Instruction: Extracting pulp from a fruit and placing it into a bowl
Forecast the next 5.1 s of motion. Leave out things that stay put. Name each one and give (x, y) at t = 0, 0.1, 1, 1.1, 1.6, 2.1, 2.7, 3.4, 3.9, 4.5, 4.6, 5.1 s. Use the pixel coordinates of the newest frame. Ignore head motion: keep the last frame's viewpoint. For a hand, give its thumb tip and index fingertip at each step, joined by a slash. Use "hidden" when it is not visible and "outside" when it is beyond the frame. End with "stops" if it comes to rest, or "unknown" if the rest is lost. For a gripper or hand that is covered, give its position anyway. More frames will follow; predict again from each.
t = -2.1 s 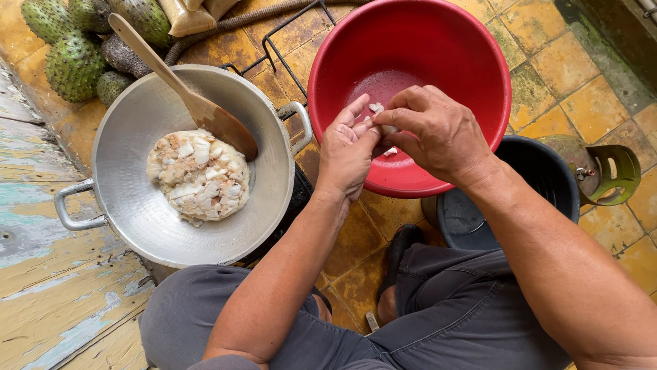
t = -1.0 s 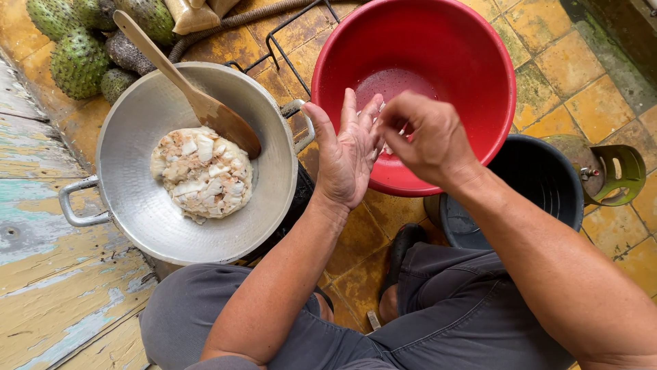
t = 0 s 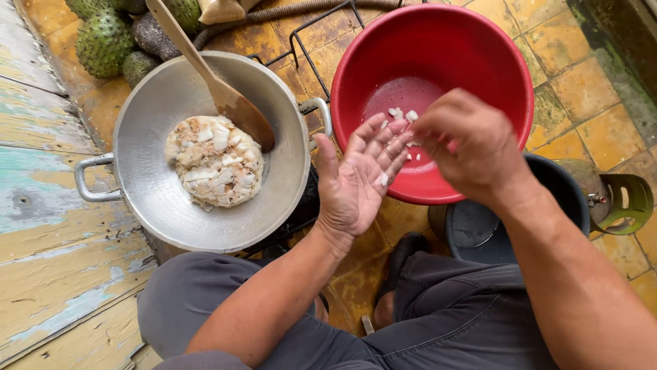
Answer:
long strip of soursop flesh: hidden hidden hidden hidden hidden hidden hidden hidden (202, 119) (214, 165) (214, 165) (218, 161)
left hand: (308, 139)/(382, 112) (296, 136)/(373, 101) (413, 267)/(428, 246) (408, 280)/(421, 265) (384, 295)/(375, 266) outside outside outside outside outside/(20, 136) outside/(26, 136) (74, 142)/(97, 142)
right hand: (417, 132)/(414, 130) (390, 172)/(392, 161) (450, 126)/(427, 122) (446, 115)/(427, 105) (378, 103)/(369, 83) (199, 139)/(183, 120) (198, 140)/(194, 121) (185, 146)/(183, 130) (206, 144)/(191, 119) (240, 172)/(219, 146) (237, 166)/(224, 146) (243, 173)/(229, 152)

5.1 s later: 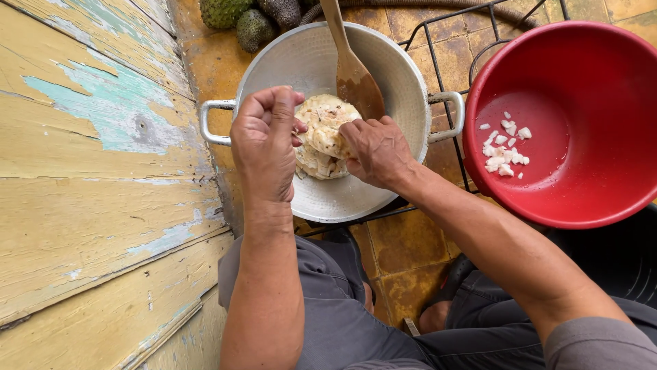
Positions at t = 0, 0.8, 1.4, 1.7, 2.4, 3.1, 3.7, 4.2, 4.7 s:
long strip of soursop flesh: (333, 143) (343, 146) (377, 170) (377, 164) (399, 171) (513, 173) (517, 184) stops
left hand: (285, 89)/(291, 95) (344, 139)/(334, 139) (363, 141)/(389, 146) (362, 135)/(388, 137) (401, 129)/(411, 125) (532, 118)/(544, 130) (525, 139)/(540, 142) (518, 136)/(538, 137) (524, 142)/(543, 142)
right hand: (351, 161)/(349, 136) (369, 162)/(357, 149) (411, 114)/(393, 118) (410, 101)/(390, 103) (425, 125)/(422, 110) (593, 132)/(594, 111) (584, 162)/(589, 151) (578, 159)/(574, 147) (579, 157)/(581, 144)

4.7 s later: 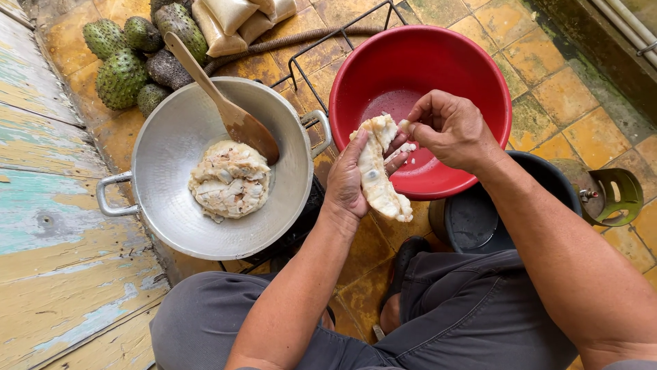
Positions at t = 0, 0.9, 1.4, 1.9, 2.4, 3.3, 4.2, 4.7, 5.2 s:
long strip of soursop flesh: (375, 169) (366, 168) (371, 168) (389, 174) (386, 176) (378, 171) (378, 170) (380, 174) (380, 178)
left hand: (363, 132)/(382, 126) (350, 131)/(373, 125) (361, 131)/(381, 127) (383, 133)/(400, 131) (382, 134)/(400, 132) (371, 128)/(394, 129) (368, 131)/(383, 128) (372, 133)/(385, 130) (377, 138)/(390, 136)
right hand: (414, 130)/(409, 120) (419, 122)/(414, 122) (509, 159)/(510, 156) (443, 139)/(443, 125) (427, 122)/(425, 116) (412, 127)/(414, 125) (408, 127)/(411, 119) (401, 139)/(406, 124) (410, 135)/(406, 128)

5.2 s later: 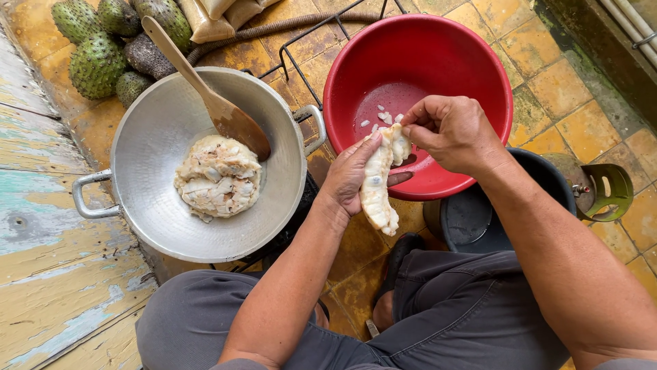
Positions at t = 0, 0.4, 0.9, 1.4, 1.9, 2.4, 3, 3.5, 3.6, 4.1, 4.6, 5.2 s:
left hand: (376, 135)/(389, 134) (372, 131)/(390, 132) (364, 127)/(386, 129) (372, 129)/(387, 126) (370, 129)/(391, 130) (360, 125)/(388, 128) (377, 128)/(392, 130) (385, 134)/(398, 136) (382, 133)/(398, 135) (370, 127)/(387, 130) (380, 134)/(394, 136) (377, 131)/(391, 134)
right hand: (410, 134)/(407, 126) (416, 127)/(413, 115) (433, 111)/(419, 112) (399, 143)/(397, 123) (413, 130)/(413, 113) (435, 104)/(434, 92) (402, 133)/(402, 117) (411, 137)/(406, 132) (415, 135)/(408, 129) (432, 104)/(421, 109) (402, 136)/(399, 128) (426, 125)/(416, 116)

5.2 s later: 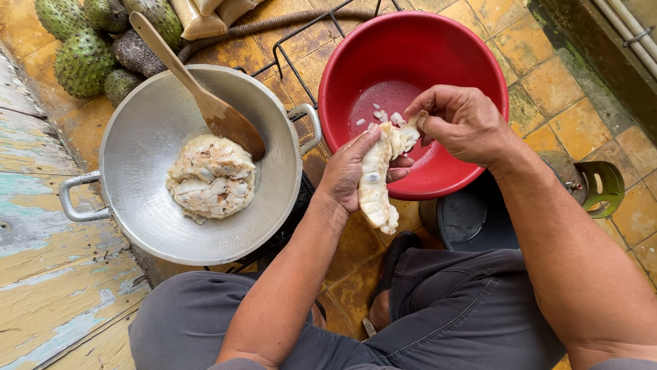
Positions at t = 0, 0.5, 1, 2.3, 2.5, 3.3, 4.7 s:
left hand: (375, 130)/(389, 133) (371, 128)/(389, 133) (366, 124)/(385, 130) (364, 125)/(389, 130) (359, 124)/(385, 130) (367, 125)/(386, 132) (357, 122)/(380, 129)
right hand: (424, 124)/(414, 114) (425, 117)/(422, 109) (406, 133)/(398, 124) (423, 123)/(420, 111) (424, 109)/(422, 111) (405, 145)/(404, 139) (419, 123)/(414, 120)

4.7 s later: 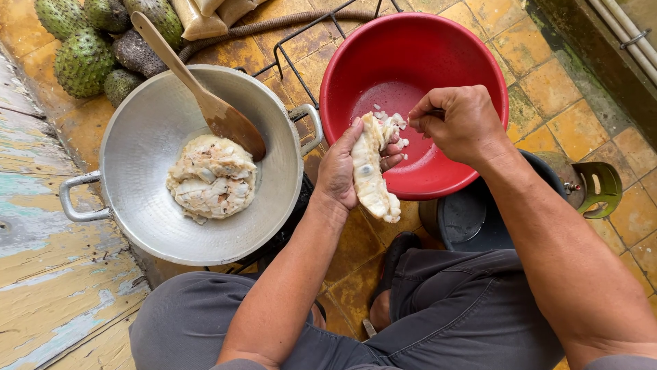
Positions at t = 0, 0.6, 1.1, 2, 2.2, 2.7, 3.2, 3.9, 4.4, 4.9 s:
long strip of soursop flesh: (370, 166) (363, 162) (367, 161) (380, 175) (380, 174) (377, 171) (377, 170) (369, 166) stops
left hand: (357, 121)/(380, 129) (349, 117)/(376, 125) (355, 117)/(379, 120) (378, 127)/(401, 138) (377, 129)/(397, 138) (372, 123)/(395, 133) (369, 121)/(394, 131) (357, 120)/(384, 129) (352, 117)/(377, 126) (357, 118)/(380, 122)
right hand: (419, 123)/(414, 119) (422, 117)/(415, 123) (510, 141)/(507, 157) (410, 146)/(405, 137) (413, 148)/(412, 139) (417, 135)/(411, 131) (414, 131)/(410, 126) (429, 118)/(423, 119) (442, 112)/(436, 109) (528, 147)/(503, 145)

